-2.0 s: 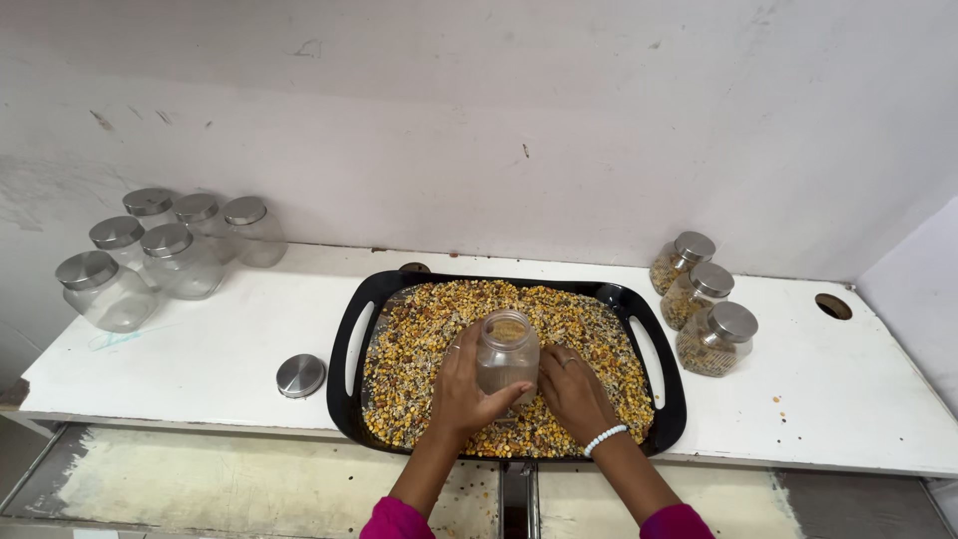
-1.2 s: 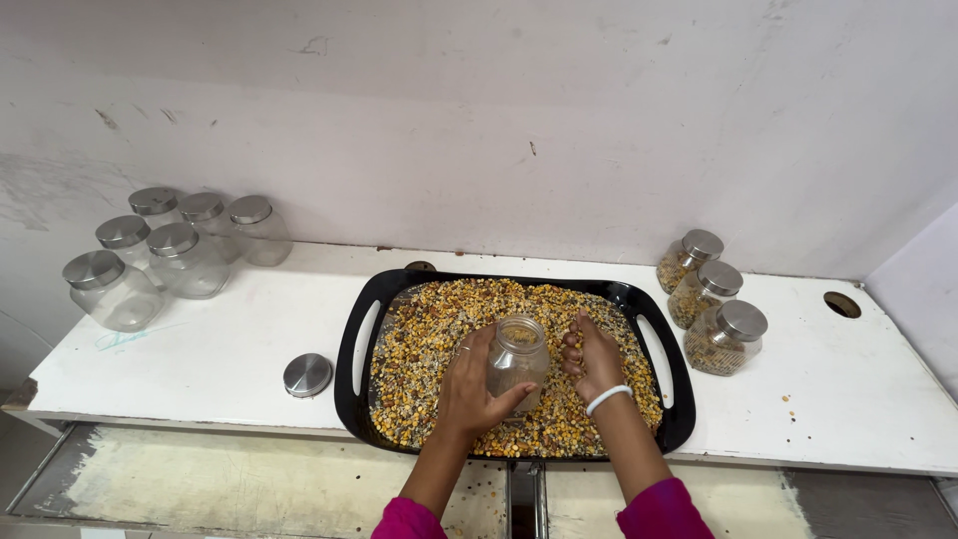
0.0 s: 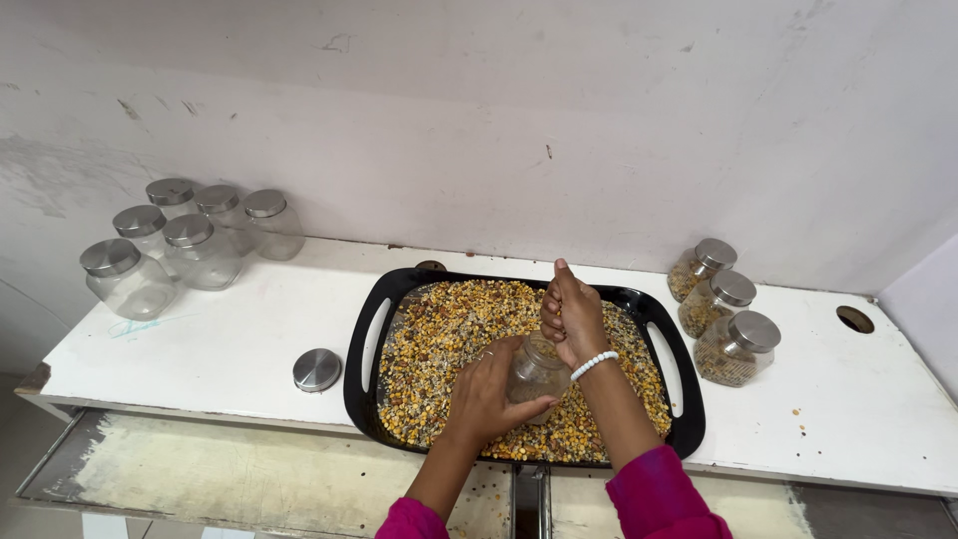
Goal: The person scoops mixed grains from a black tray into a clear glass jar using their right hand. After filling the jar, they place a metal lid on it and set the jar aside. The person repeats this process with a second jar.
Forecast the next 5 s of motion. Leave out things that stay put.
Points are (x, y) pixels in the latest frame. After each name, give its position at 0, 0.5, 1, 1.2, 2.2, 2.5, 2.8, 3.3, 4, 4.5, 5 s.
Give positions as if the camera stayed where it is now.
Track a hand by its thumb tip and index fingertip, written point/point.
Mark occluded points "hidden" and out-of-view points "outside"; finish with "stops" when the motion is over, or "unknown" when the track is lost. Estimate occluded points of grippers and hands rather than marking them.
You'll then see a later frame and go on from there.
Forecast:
right hand: (558, 260)/(562, 297) (556, 259)/(559, 298) (561, 261)/(563, 298) (561, 262)/(563, 299) (558, 264)/(564, 302) (559, 264)/(564, 304) (559, 265)/(562, 304) (564, 265)/(564, 305) (562, 267)/(560, 303) (563, 269)/(562, 303) (582, 271)/(580, 305)

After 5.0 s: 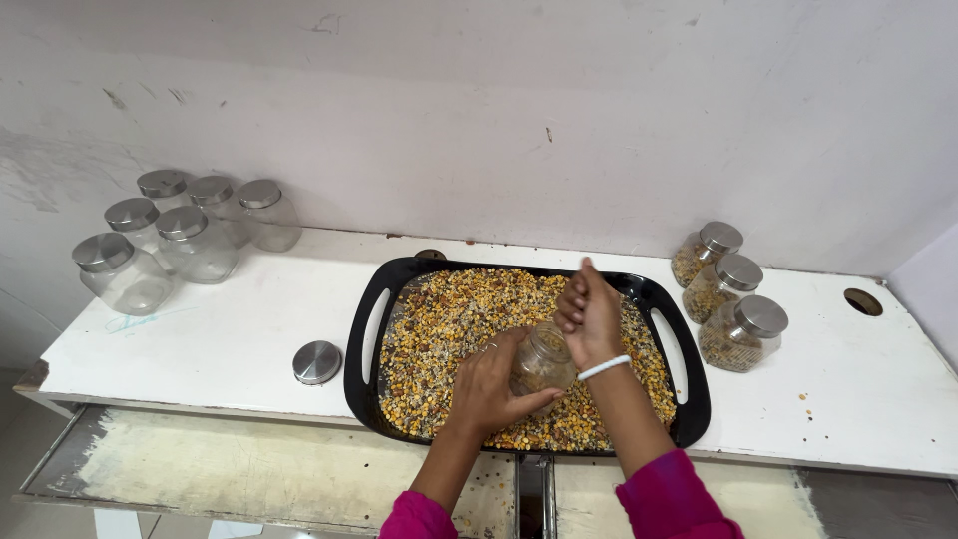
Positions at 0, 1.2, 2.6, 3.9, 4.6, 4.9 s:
open clear glass jar: (543, 365) (517, 345) (528, 350) (536, 358) stops
left hand: (562, 394)/(525, 332) (540, 363)/(492, 312) (548, 372)/(504, 315) (557, 383)/(519, 324) stops
right hand: (585, 260)/(583, 295) (551, 340)/(566, 349) (608, 252)/(596, 292) (556, 247)/(560, 291) stops

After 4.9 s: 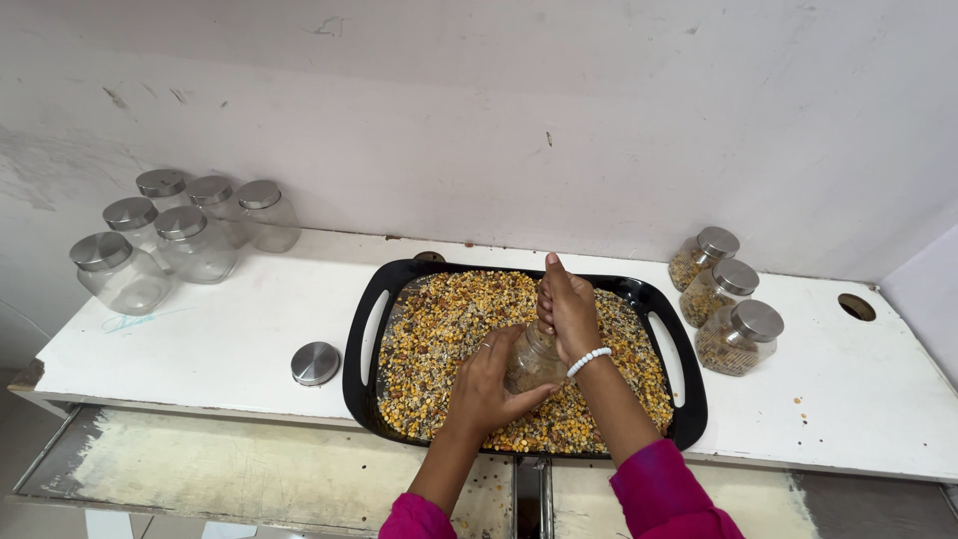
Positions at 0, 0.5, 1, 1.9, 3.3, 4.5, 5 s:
open clear glass jar: (536, 364) (535, 364) (536, 362) (539, 363) (524, 347) (530, 354) (533, 358)
left hand: (555, 386)/(520, 324) (557, 387)/(521, 326) (556, 385)/(521, 325) (556, 389)/(522, 326) (547, 371)/(499, 315) (548, 376)/(504, 318) (553, 382)/(512, 323)
right hand: (551, 253)/(556, 299) (551, 255)/(551, 297) (555, 255)/(559, 299) (599, 264)/(596, 305) (561, 318)/(567, 354) (558, 242)/(557, 279) (551, 249)/(553, 289)

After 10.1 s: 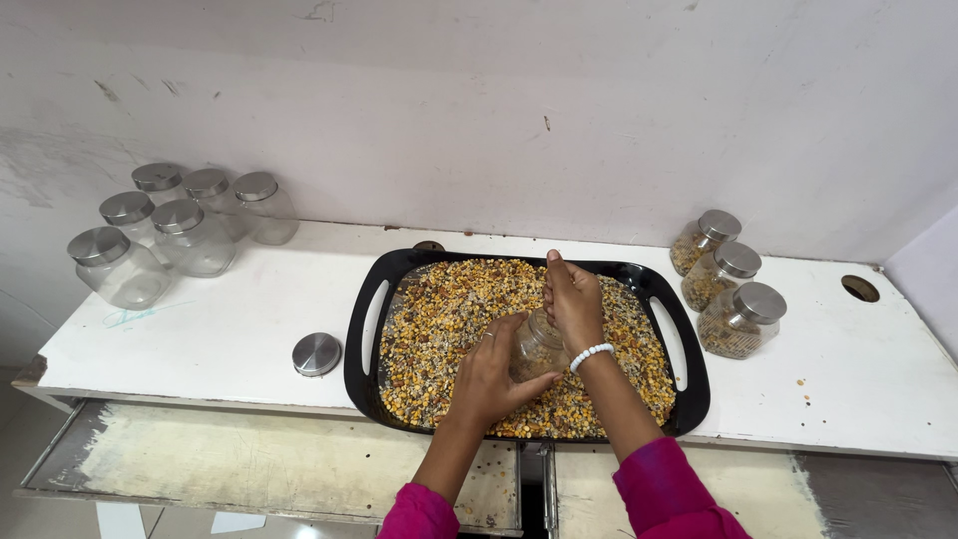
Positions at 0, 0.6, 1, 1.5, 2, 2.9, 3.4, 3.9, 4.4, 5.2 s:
right hand: (552, 251)/(552, 290) (549, 256)/(547, 288) (551, 256)/(548, 289) (549, 260)/(551, 294) (548, 264)/(546, 293) (556, 265)/(548, 294) (548, 275)/(543, 296) (547, 294)/(537, 305) (584, 335)/(586, 310) (564, 347)/(571, 340)

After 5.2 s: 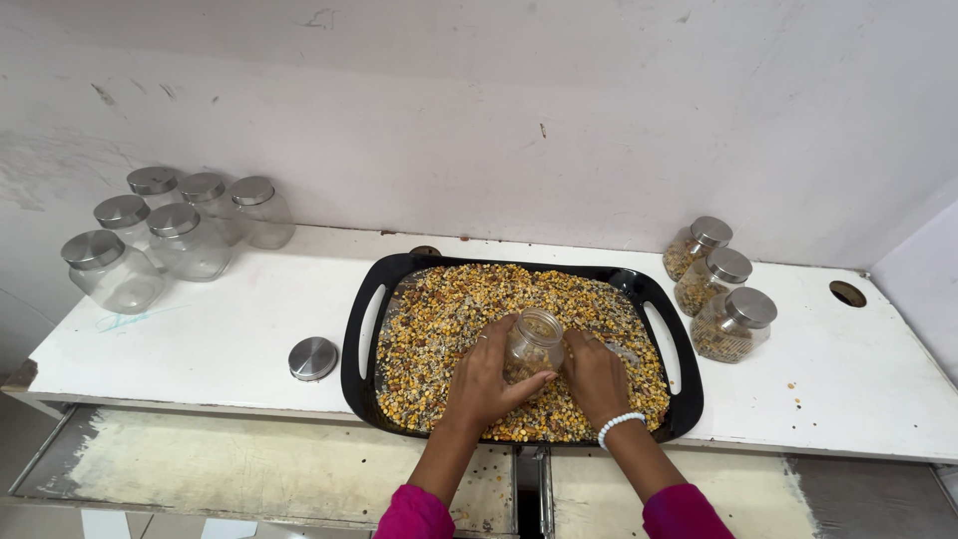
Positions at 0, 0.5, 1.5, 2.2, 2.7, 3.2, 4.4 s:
right hand: (561, 350)/(568, 344) (605, 315)/(593, 336) (607, 276)/(594, 297) (562, 246)/(557, 286) stops

